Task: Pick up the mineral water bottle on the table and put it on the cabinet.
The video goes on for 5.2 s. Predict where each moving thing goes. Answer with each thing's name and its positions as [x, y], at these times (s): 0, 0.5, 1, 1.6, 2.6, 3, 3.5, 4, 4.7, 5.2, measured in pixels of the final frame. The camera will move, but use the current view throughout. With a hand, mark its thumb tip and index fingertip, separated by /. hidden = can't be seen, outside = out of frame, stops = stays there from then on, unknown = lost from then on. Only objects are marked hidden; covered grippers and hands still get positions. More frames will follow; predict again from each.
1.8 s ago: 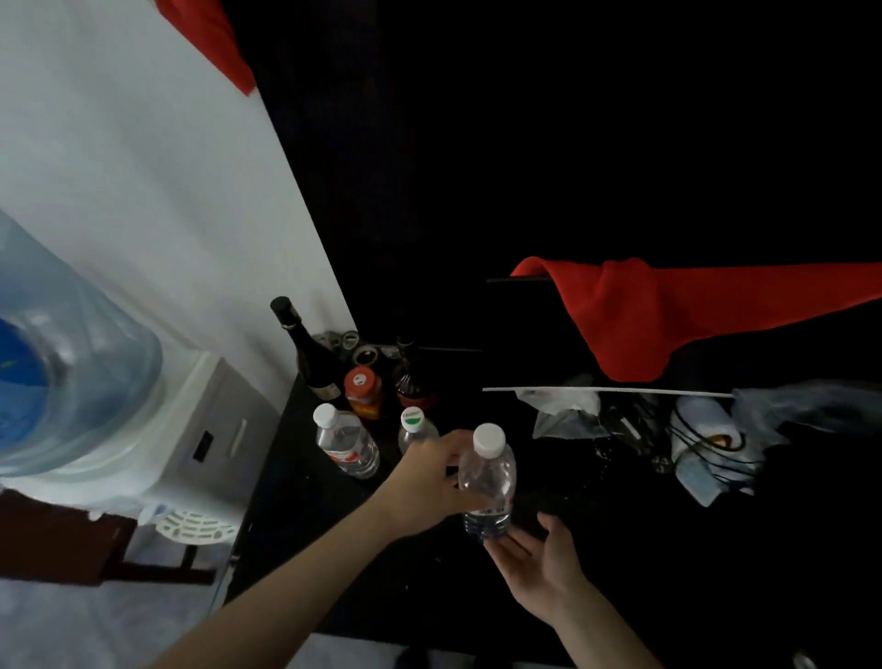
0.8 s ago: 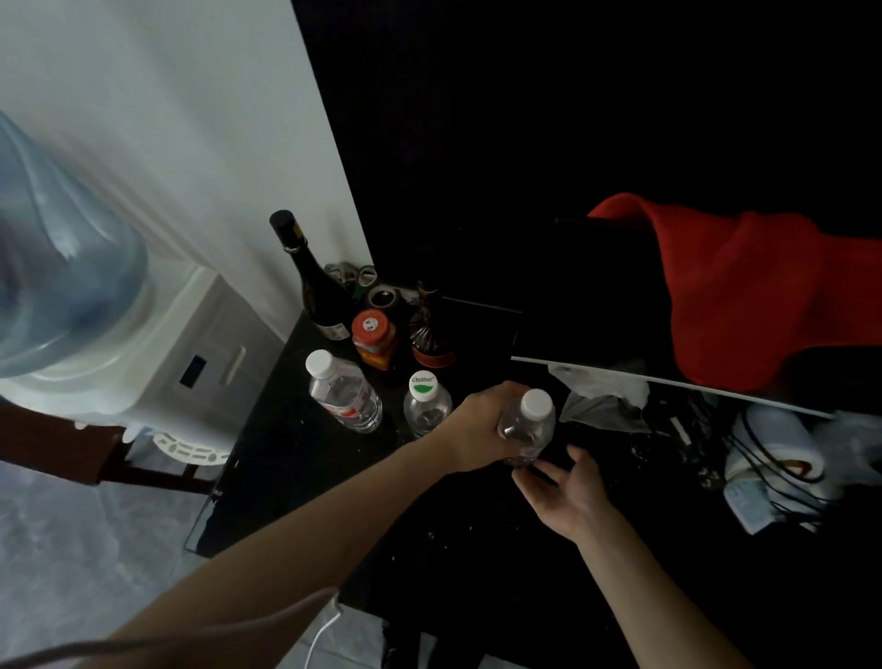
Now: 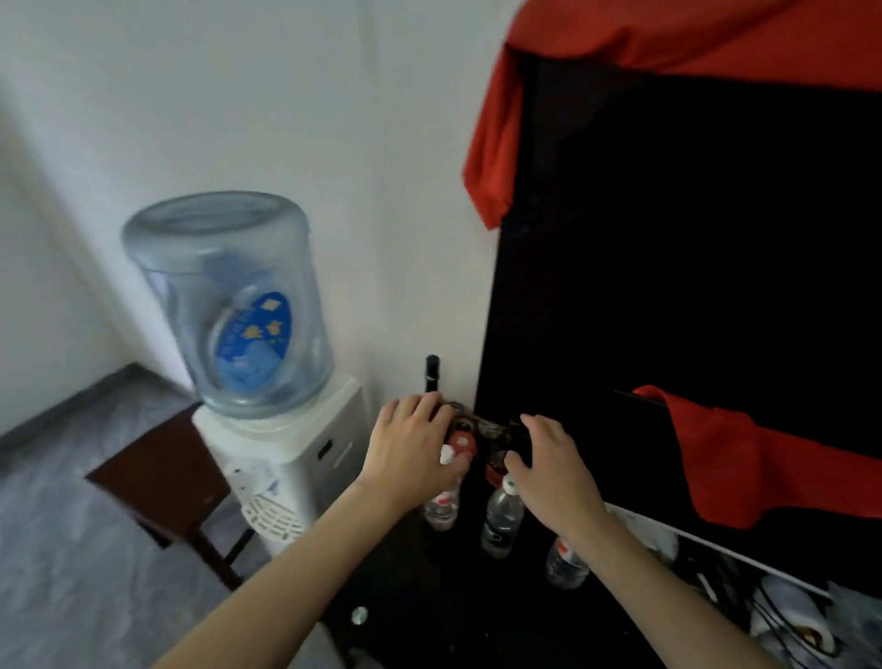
left hand: [467, 456]/[450, 418] outside unknown
right hand: [508, 445]/[525, 408] [63, 594]/[91, 514] outside unknown

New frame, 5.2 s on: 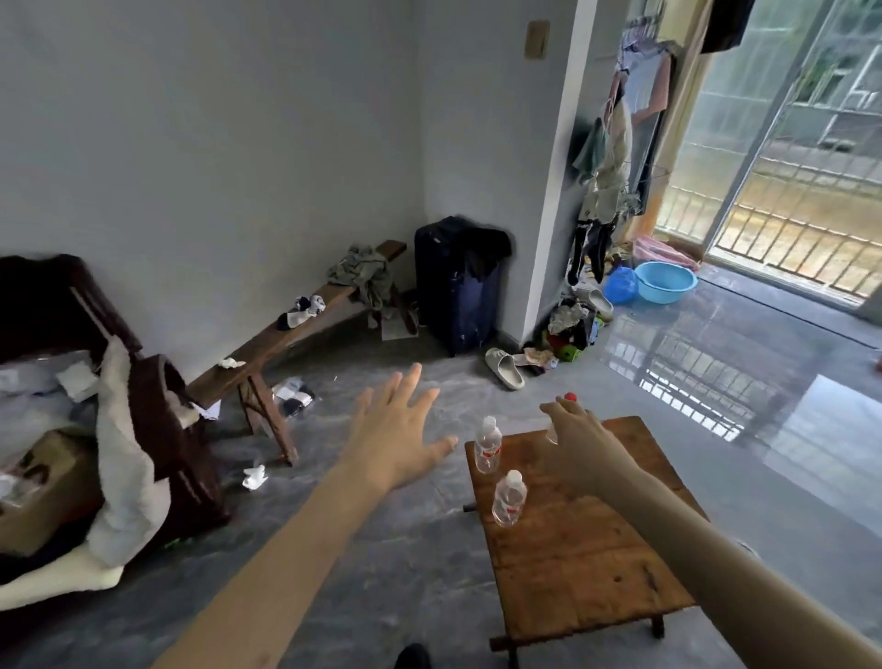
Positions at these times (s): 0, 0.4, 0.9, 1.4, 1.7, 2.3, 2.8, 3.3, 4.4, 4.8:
clear water bottle with white cap and red-white label: [509, 499] [509, 499] [509, 499] [516, 497] [543, 448] [666, 324] [834, 282] outside hidden hidden
left hand: [455, 431]/[436, 378] [476, 415]/[476, 377] [488, 492]/[513, 452] [517, 510]/[528, 484] [542, 464]/[548, 427] [669, 344]/[678, 293] [845, 296]/[863, 234] outside unknown
right hand: [538, 438]/[541, 403] [514, 427]/[525, 414] [525, 507]/[540, 499] [515, 537]/[515, 524] [547, 497]/[531, 488] [688, 405]/[624, 398] [846, 418]/[740, 395] outside/[869, 491] unknown

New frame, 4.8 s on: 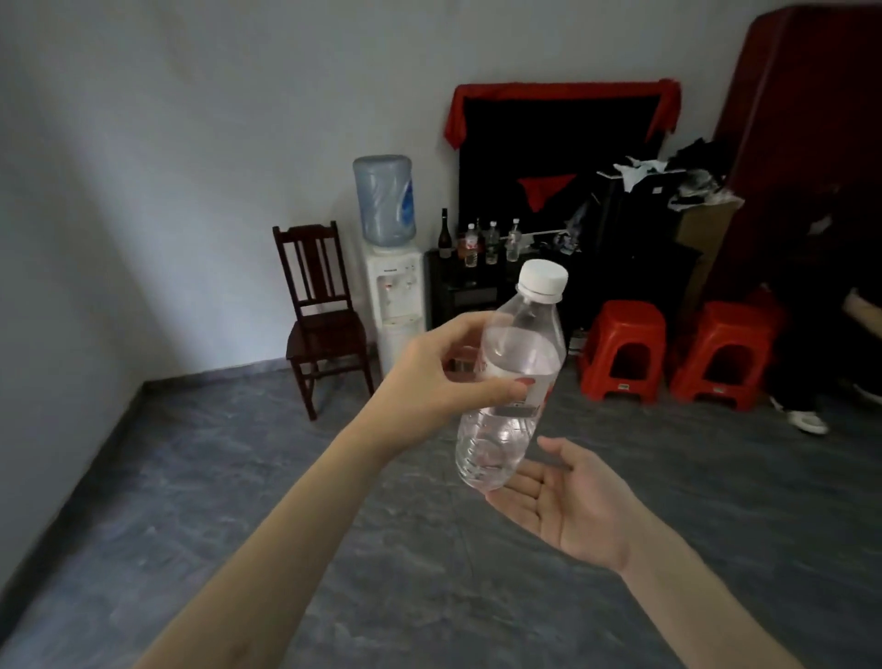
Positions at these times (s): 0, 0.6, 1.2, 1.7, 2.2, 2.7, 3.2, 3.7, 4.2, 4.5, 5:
clear water bottle with white cap and red-white label: [511, 378] [418, 362] [482, 275] [476, 246] [453, 211] [471, 203] [484, 193] [469, 195] [450, 212] [447, 220] [448, 234]
left hand: [522, 388]/[512, 325] [416, 358]/[419, 311] [485, 265]/[480, 244] [479, 239]/[476, 226] [454, 205]/[453, 197] [474, 199]/[473, 189] [486, 195]/[484, 186] [470, 197]/[467, 191] [452, 218]/[448, 213] [449, 229]/[445, 224] [452, 245]/[447, 240]
right hand: [528, 442]/[480, 465] [456, 427]/[414, 446] [504, 329]/[475, 345] [496, 286]/[474, 306] [469, 245]/[453, 260] [478, 233]/[466, 242] [487, 224]/[478, 235] [474, 223]/[468, 234] [457, 240]/[450, 245] [456, 252]/[450, 256] [456, 261]/[451, 265]

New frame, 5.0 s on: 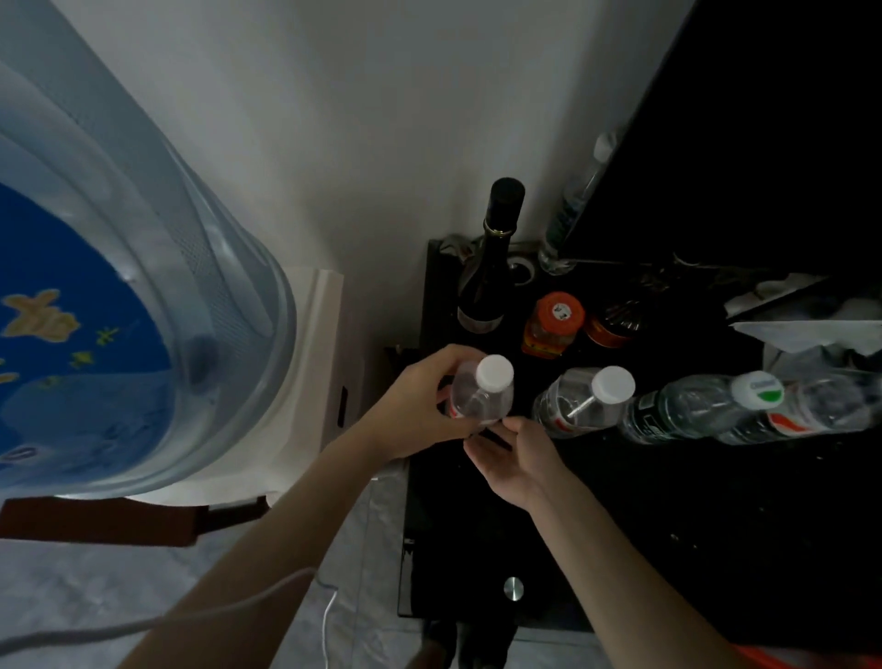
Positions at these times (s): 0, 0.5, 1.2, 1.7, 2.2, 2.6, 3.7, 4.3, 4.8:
clear water bottle with white cap and red-white label: [478, 395] [481, 404] [474, 634] hidden hidden hidden hidden hidden hidden
left hand: [488, 418]/[482, 358] [473, 445]/[461, 347] outside/[122, 667] unknown
right hand: [500, 422]/[476, 424] [512, 434]/[488, 442] outside unknown

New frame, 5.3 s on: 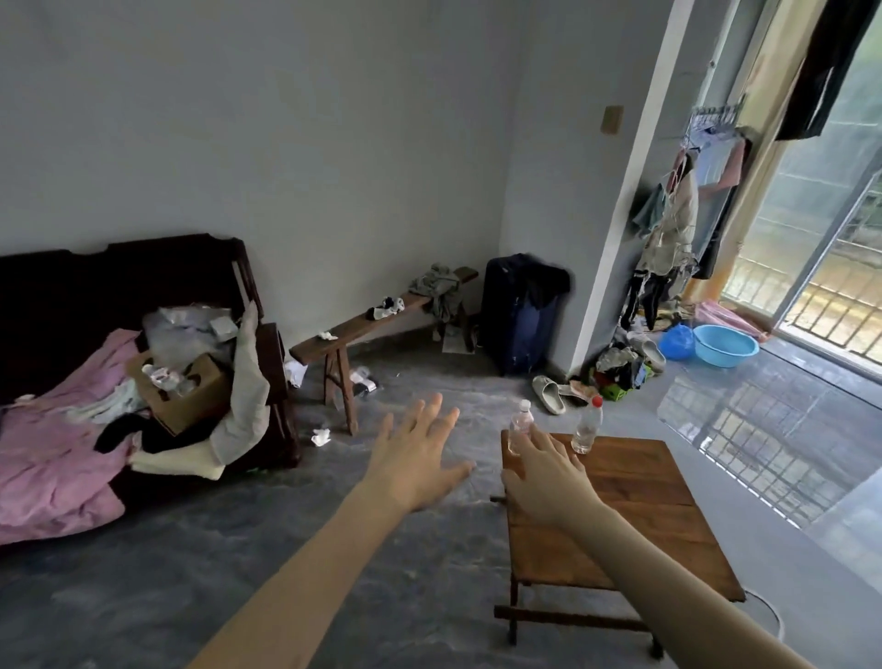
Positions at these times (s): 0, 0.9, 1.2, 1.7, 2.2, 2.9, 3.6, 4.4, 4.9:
clear water bottle with white cap and red-white label: [521, 426] [521, 426] [521, 426] [521, 426] [521, 426] [546, 401] [622, 312] [621, 271] [539, 340]
left hand: [470, 457]/[453, 400] [486, 314]/[480, 292] [495, 307]/[497, 289] [499, 343]/[528, 329] [498, 402]/[527, 392] [539, 404]/[556, 393] [611, 315]/[646, 299] [610, 269]/[660, 256] [519, 328]/[576, 344]
right hand: [502, 470]/[509, 428] [515, 324]/[525, 311] [522, 317]/[536, 308] [535, 353]/[558, 355] [516, 420]/[538, 427] [532, 444]/[530, 441] [610, 388]/[601, 381] [606, 385]/[605, 373] [514, 449]/[539, 439]

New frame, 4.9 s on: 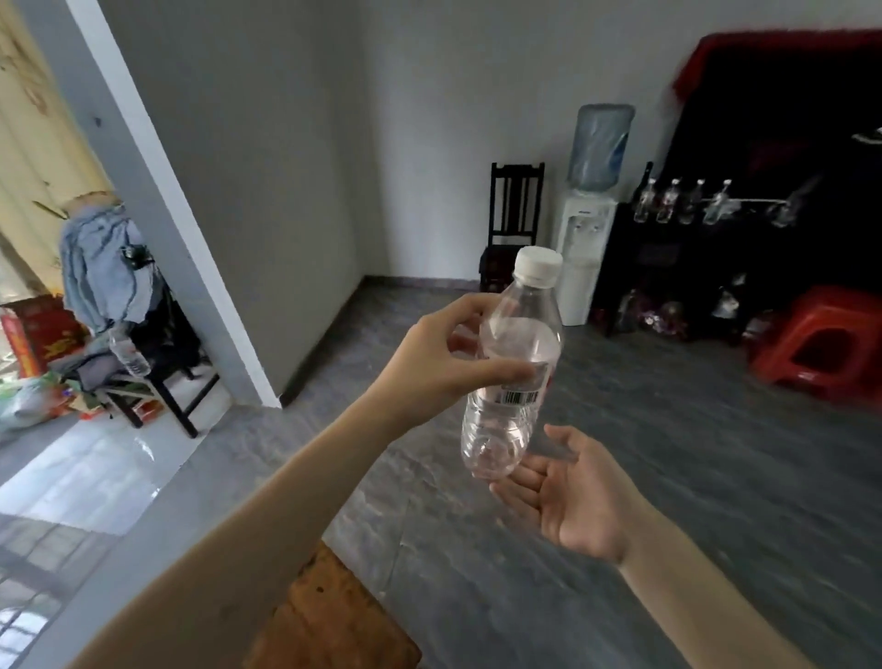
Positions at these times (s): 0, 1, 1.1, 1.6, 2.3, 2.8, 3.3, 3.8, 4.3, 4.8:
clear water bottle with white cap and red-white label: [511, 367] [792, 262] [775, 254] [723, 187] [748, 147] [769, 128] [726, 117] [717, 121] [746, 124] [746, 132]
left hand: [532, 373]/[519, 310] [818, 249]/[798, 223] [800, 239]/[782, 217] [741, 171]/[724, 161] [758, 133]/[749, 125] [781, 116]/[769, 108] [734, 107]/[730, 97] [723, 113]/[720, 109] [749, 120]/[748, 113] [751, 127]/[747, 124]
right hand: [534, 430]/[480, 457] [776, 333]/[723, 348] [762, 322]/[713, 336] [725, 241]/[687, 256] [750, 193]/[718, 206] [766, 165]/[735, 180] [728, 150]/[703, 162] [722, 154]/[700, 165] [747, 152]/[726, 161] [743, 166]/[727, 172]

